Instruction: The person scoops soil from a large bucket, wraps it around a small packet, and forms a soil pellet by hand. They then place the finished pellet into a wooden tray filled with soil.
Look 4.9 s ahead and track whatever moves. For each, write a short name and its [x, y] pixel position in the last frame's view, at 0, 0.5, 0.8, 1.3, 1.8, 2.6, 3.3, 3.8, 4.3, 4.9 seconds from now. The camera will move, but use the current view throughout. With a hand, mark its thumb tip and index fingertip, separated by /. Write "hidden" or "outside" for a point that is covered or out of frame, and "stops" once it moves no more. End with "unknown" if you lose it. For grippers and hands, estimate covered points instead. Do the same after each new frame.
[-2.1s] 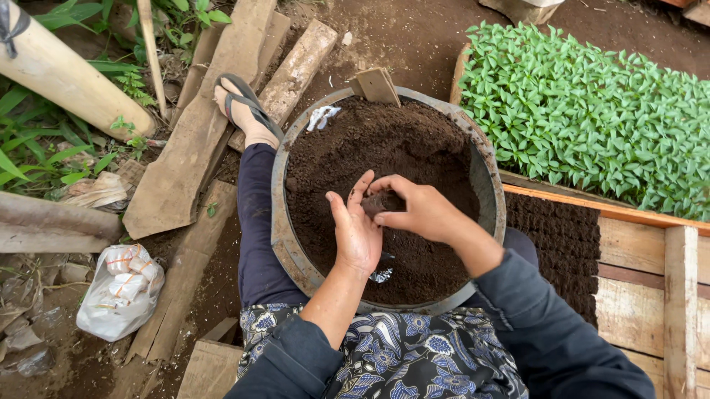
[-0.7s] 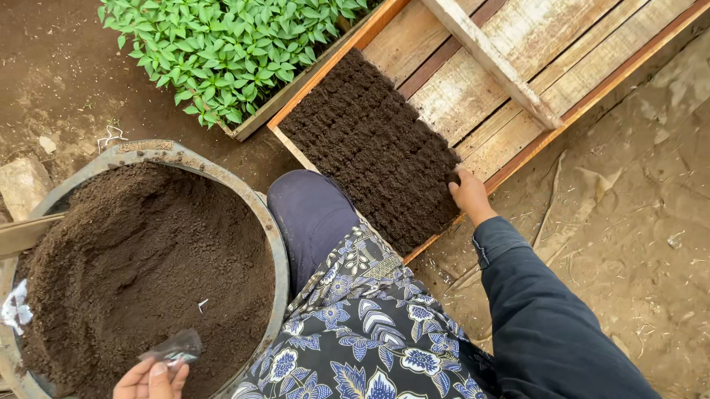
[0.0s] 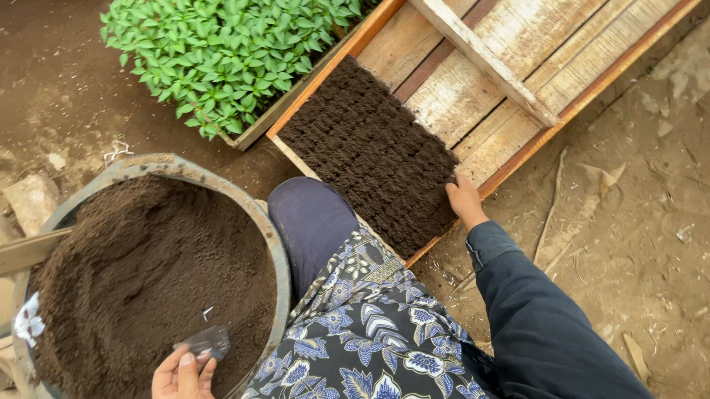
small plastic soil bag: [206, 342] [217, 331] [182, 339] [149, 367] [125, 376] [145, 355] [121, 349] [117, 374] [100, 377] [104, 337]
left hand: [187, 357]/[185, 349] [196, 337]/[196, 326] [184, 346]/[180, 357] [148, 376]/[116, 359] outside [138, 364]/[134, 352] [113, 352]/[101, 333] outside/[98, 371] outside/[98, 361] [52, 389]/[79, 320]
right hand: [447, 182]/[456, 171] [248, 244]/[226, 224] [197, 331]/[205, 334] [161, 349]/[170, 345] [149, 348]/[155, 339] [69, 292]/[72, 312] [151, 343]/[140, 336] [178, 311]/[146, 283] [96, 375]/[67, 368] [106, 359]/[88, 333]

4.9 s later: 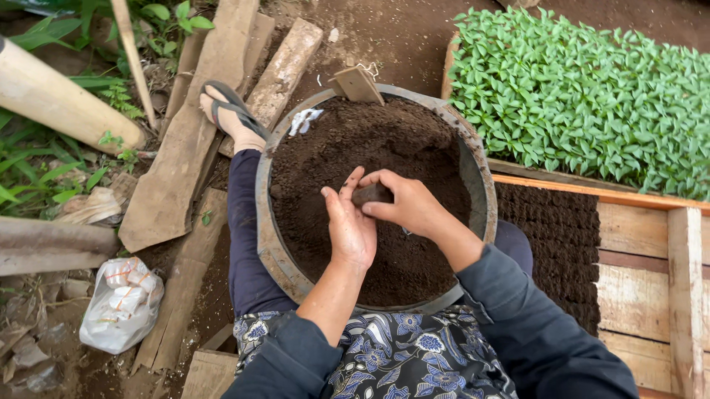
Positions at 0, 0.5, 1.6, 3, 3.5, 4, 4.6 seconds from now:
small plastic soil bag: [372, 196] [558, 214] [559, 340] hidden hidden hidden hidden
small plastic soil bag: hidden hidden [419, 238] [389, 243] [383, 218] [361, 212] hidden
left hand: [321, 189]/[361, 168] [399, 241]/[404, 222] [408, 238]/[406, 235] [389, 232]/[387, 228] [381, 201]/[380, 215] [341, 212]/[353, 206] [388, 227]/[384, 220]
right hand: [362, 210]/[362, 182] [554, 224]/[565, 206] [561, 343]/[562, 338] [393, 231]/[393, 236] [390, 226]/[394, 217] [391, 163]/[400, 169] [401, 162]/[388, 168]

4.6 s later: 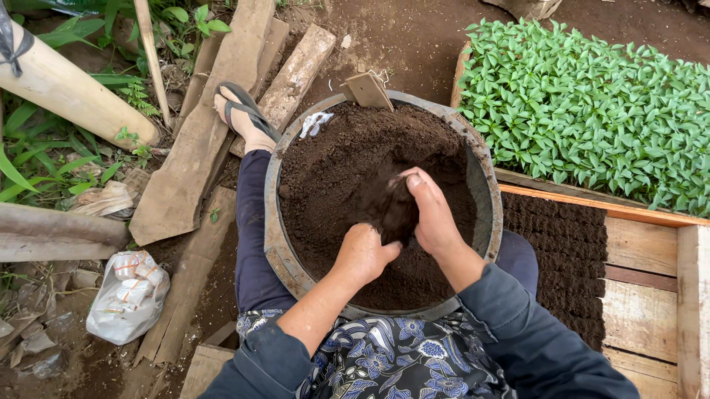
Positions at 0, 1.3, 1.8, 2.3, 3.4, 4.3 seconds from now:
small plastic soil bag: hidden [340, 220] [358, 218] [466, 203] [573, 353] hidden
small plastic soil bag: hidden hidden hidden hidden [336, 248] [385, 247]
left hand: [397, 241]/[392, 234] [299, 210]/[335, 206] [310, 212]/[350, 200] [406, 237]/[407, 211] [331, 250]/[339, 233] [380, 247]/[379, 242]
right hand: [411, 179]/[399, 184] [360, 222]/[352, 200] [372, 214]/[372, 191] [461, 212]/[464, 188] [574, 351]/[581, 352] [496, 233]/[501, 206]

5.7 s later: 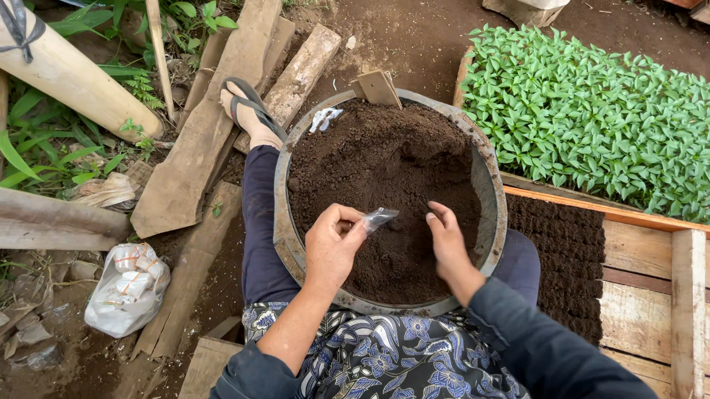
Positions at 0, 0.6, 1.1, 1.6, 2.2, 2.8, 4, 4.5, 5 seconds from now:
small plastic soil bag: [379, 218] [384, 216] [388, 214] [357, 223] [356, 215] [366, 213] [596, 363] [572, 358] [578, 356]
left hand: [365, 224]/[362, 219] [387, 239]/[381, 222] [403, 226]/[400, 205] [332, 208]/[352, 205] [315, 203]/[350, 201] [321, 203]/[363, 189] [371, 228]/[372, 225] [369, 226]/[368, 224] [365, 226]/[366, 225]
right hand: [431, 217]/[432, 204] [419, 164]/[396, 169] [407, 245]/[403, 220] [400, 225]/[407, 189] [377, 217]/[367, 197] [379, 215]/[378, 189] [592, 364]/[602, 360] [579, 355]/[579, 351] [584, 355]/[581, 353]

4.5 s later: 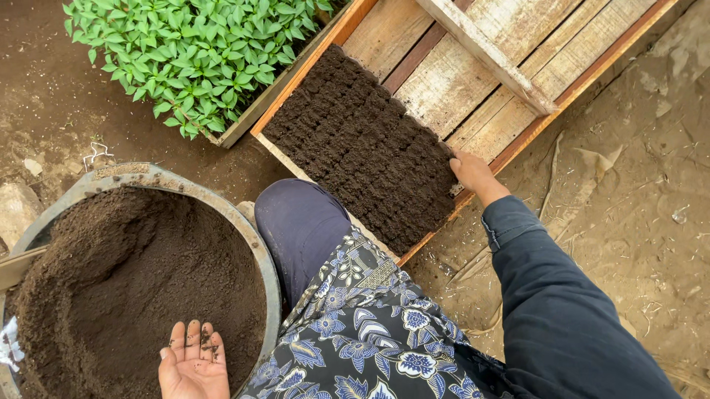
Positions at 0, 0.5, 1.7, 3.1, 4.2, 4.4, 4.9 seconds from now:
bundle of small plastic bags: [9, 344] [9, 344] [9, 344] outside [209, 371] [196, 373] [190, 366]
small plastic soil bag: hidden hidden hidden hidden hidden [180, 347] [160, 345]
left hand: [165, 349]/[181, 328] [160, 356]/[177, 334] outside [29, 336]/outside [186, 363]/[181, 361] [175, 369]/[156, 354] [156, 367]/[161, 360]
right hand: [452, 157]/[455, 149] [452, 157]/[454, 151] [209, 247]/[188, 232] [179, 274]/[197, 251] [212, 351]/[207, 335] [190, 333]/[203, 331] [163, 349]/[162, 338]

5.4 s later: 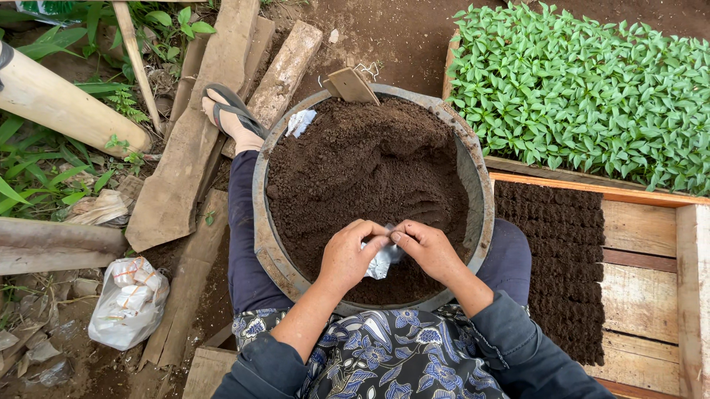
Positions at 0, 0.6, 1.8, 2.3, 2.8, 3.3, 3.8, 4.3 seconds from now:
small plastic soil bag: [392, 238] [393, 232] hidden [374, 210] [354, 195] [372, 197] [491, 192] [627, 353]
left hand: [389, 241]/[388, 236] [377, 219]/[385, 235] [394, 216]/[389, 227] [350, 204]/[364, 194] [313, 184]/[350, 181] [327, 186]/[366, 178] [420, 232]/[437, 223] [389, 237]/[389, 230]
right hand: [394, 232]/[393, 241] [401, 231]/[405, 230] [397, 195]/[390, 182] [374, 225]/[374, 202] [377, 194]/[375, 173] [385, 189]/[383, 174] [487, 201]/[492, 179] [620, 352]/[636, 350]

